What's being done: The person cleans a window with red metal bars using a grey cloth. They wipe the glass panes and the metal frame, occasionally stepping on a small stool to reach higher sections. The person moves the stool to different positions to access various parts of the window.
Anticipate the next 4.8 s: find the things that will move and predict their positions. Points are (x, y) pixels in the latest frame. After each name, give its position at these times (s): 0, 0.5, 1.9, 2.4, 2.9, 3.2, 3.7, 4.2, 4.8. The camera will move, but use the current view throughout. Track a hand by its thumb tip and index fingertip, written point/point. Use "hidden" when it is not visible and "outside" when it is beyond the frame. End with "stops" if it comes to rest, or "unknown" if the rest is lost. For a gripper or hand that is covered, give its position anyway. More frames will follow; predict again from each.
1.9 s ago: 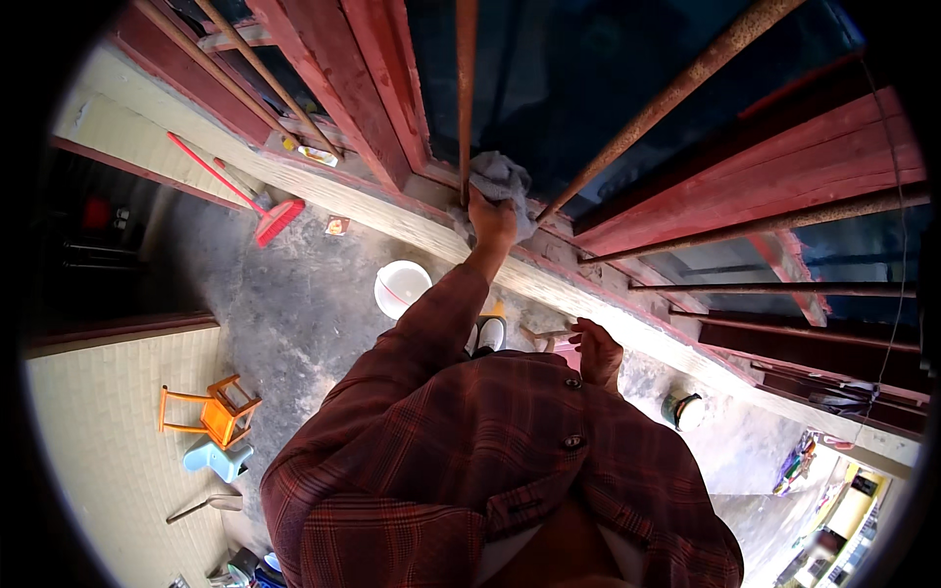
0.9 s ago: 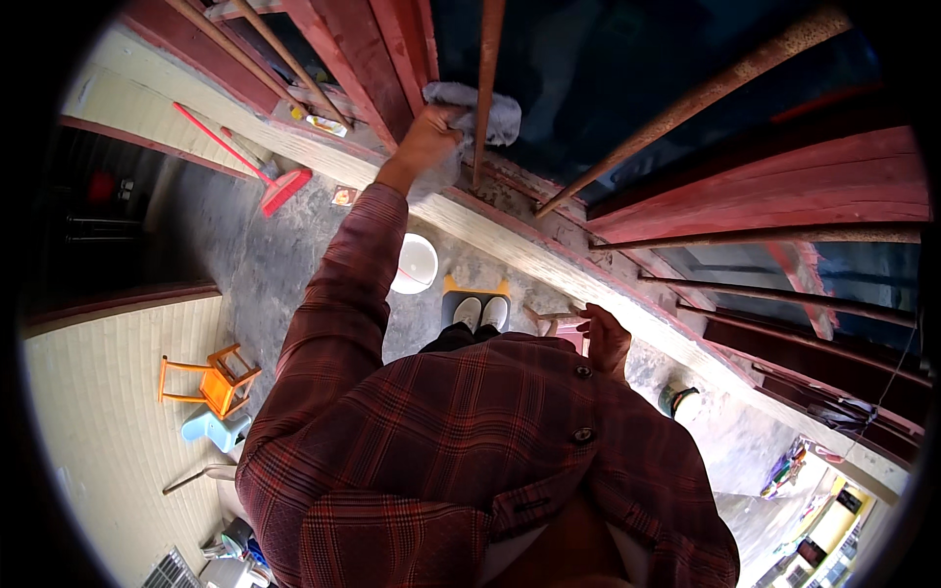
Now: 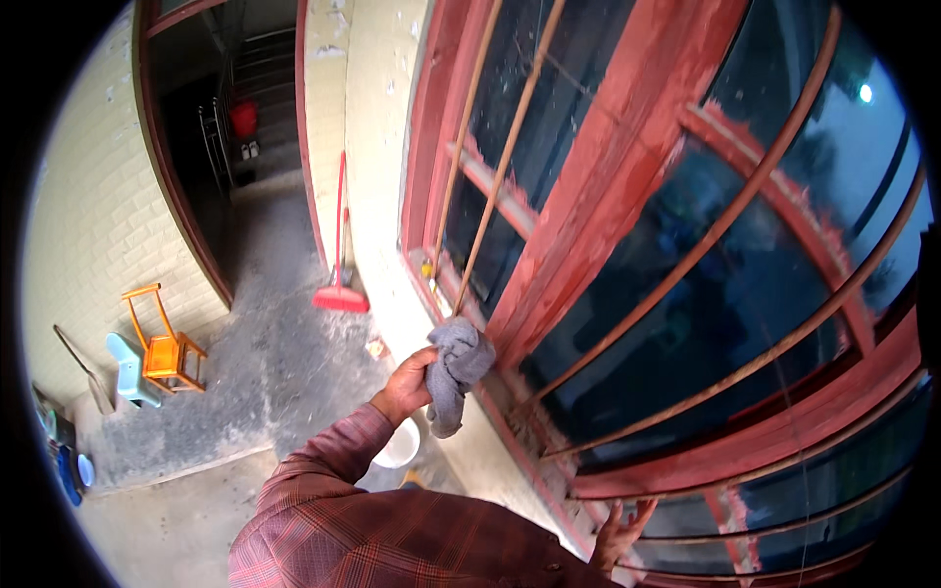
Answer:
grey cloth: (457, 365) (494, 36) outside outside outside (432, 42) (511, 170) (575, 71) (557, 79)
left hand: (440, 353)/(459, 343) (493, 9)/outside outside outside outside outside (519, 193)/(525, 167) (593, 92)/(594, 73) (574, 120)/(579, 89)
right hand: (618, 503)/(655, 496) (622, 487)/(637, 493) (632, 472)/(633, 480) (629, 478)/(630, 483) (631, 492)/(633, 496) (637, 492)/(634, 491) (641, 495)/(641, 493) stops

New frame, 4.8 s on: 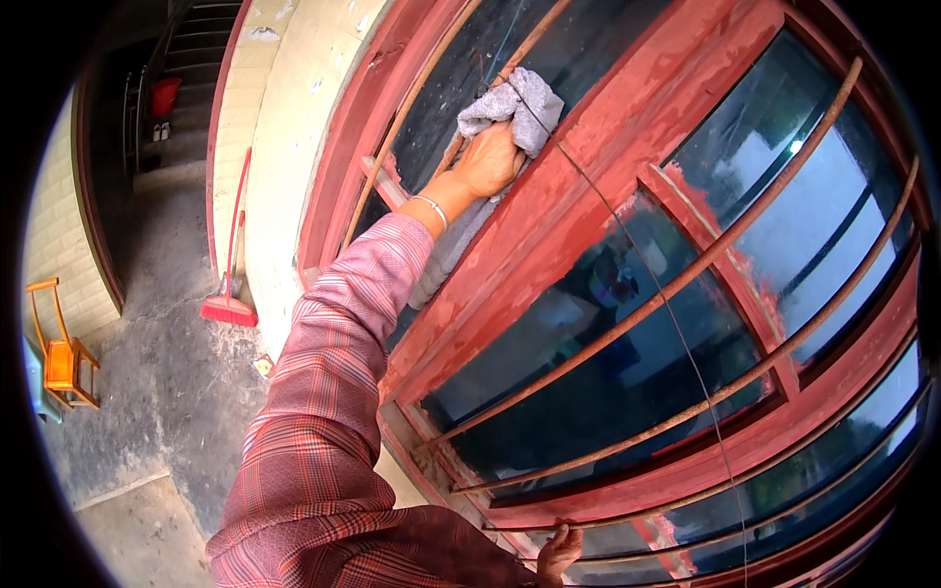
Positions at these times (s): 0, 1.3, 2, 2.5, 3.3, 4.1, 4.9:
grey cloth: (515, 112) (543, 97) (551, 67) (403, 107) (438, 210) (708, 112) (756, 138)
left hand: (521, 157)/(534, 126) (623, 80)/(595, 67) outside (430, 137)/(444, 128) (452, 190)/(444, 171) (799, 49)/(769, 45) (861, 81)/(841, 76)
right hand: (564, 527)/(562, 523) (544, 521)/(553, 523) (563, 520)/(558, 520) (561, 525)/(557, 524) (538, 513)/(551, 517) (553, 522)/(551, 525) (552, 521)/(551, 525)

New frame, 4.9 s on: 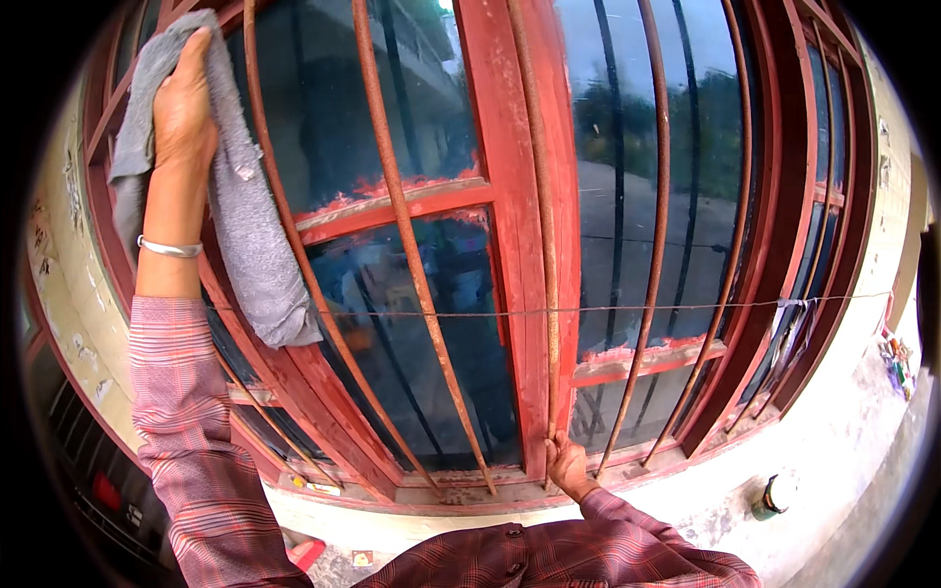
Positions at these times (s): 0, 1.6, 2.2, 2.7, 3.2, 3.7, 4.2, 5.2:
grey cloth: (228, 169) hidden (175, 477) (205, 498) (215, 474) (192, 379) (234, 400) (205, 391)

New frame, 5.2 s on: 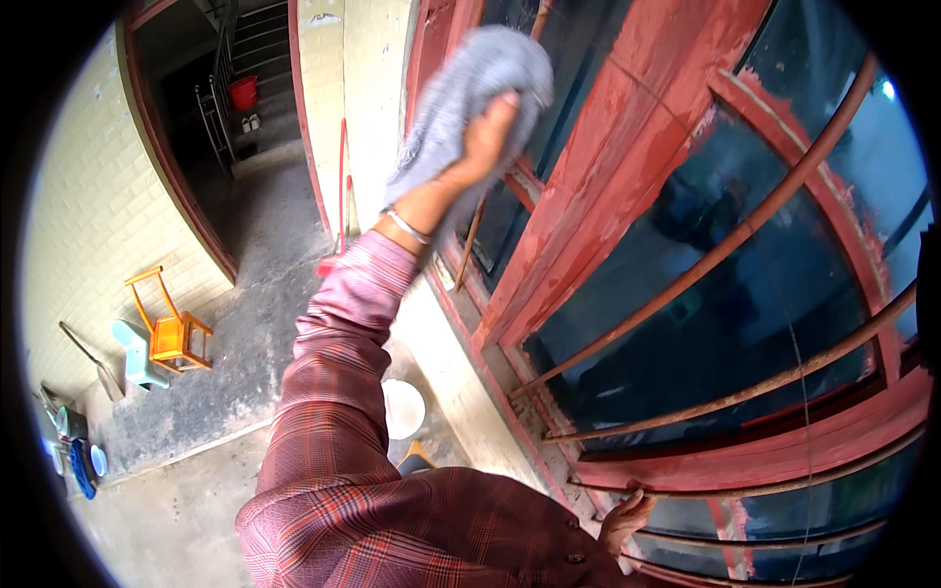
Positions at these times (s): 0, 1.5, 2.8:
grey cloth: (470, 103) (544, 328) (577, 269)
left hand: (510, 97)/(509, 78) (587, 212)/(596, 172) (617, 201)/(615, 210)
right hand: (642, 491)/(639, 486) (640, 491)/(640, 485) (689, 531)/(686, 535)

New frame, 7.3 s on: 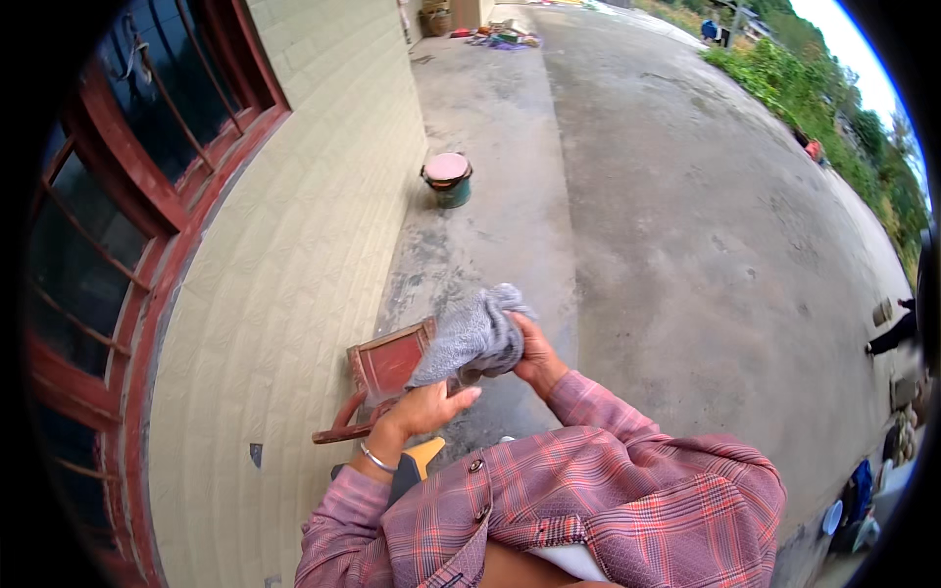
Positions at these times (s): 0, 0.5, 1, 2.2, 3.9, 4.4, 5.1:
grey cloth: (479, 335) (677, 348) (666, 295) (604, 151) (575, 125) (552, 105) (550, 112)
dark red wooden chair: (385, 379) (385, 379) (418, 356) (486, 118) (489, 129) stops
left hand: (474, 394)/(471, 361) (377, 420)/(398, 423) (372, 432)/(376, 435) (454, 126)/(450, 128) (554, 202)/(550, 213) (746, 243)/(745, 256) (771, 278)/(762, 290)
right hand: (514, 310)/(496, 308) (699, 328)/(691, 321) (687, 278)/(678, 274) (619, 141)/(619, 145) (575, 112)/(569, 125) (542, 91)/(539, 104) (534, 93)/(532, 109)

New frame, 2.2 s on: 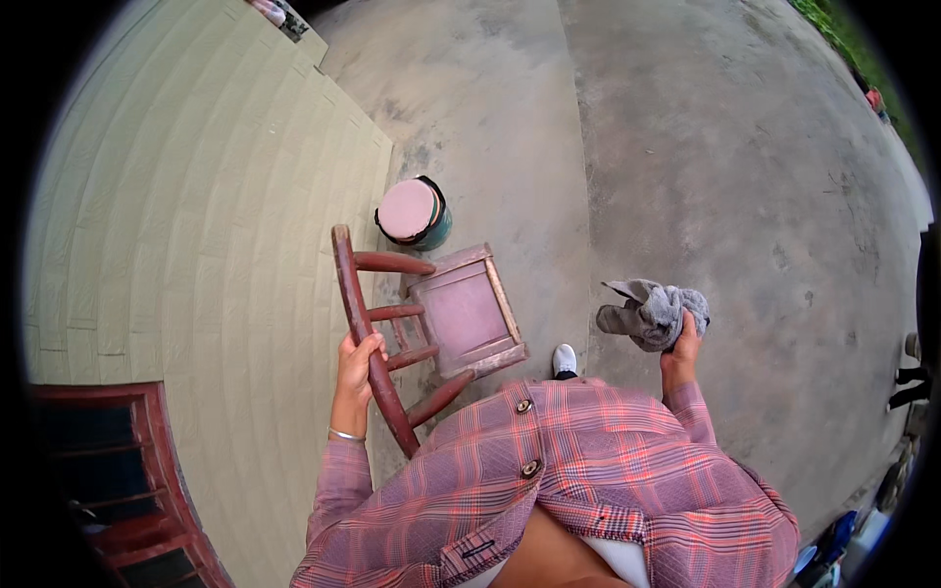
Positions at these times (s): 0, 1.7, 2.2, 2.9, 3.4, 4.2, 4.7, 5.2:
grey cloth: (653, 315) (619, 265) (577, 288) (534, 457) (607, 474) (614, 425) (616, 322) (626, 331)
dark red wooden chair: (434, 320) (485, 136) stops
yellow stool with grey top: outside outside outside outside outside outside (510, 576) (498, 579)
left hand: (379, 336)/(375, 333) outside (693, 580)/(688, 578) outside outside outside (588, 551)/(568, 544) (565, 518)/(542, 508)
right hand: (683, 311)/(682, 305) (628, 231)/(610, 248) (562, 252)/(548, 283) (506, 437)/(500, 445) (587, 468)/(578, 466) (609, 407)/(597, 403) (613, 291)/(602, 297) (622, 299)/(611, 303)

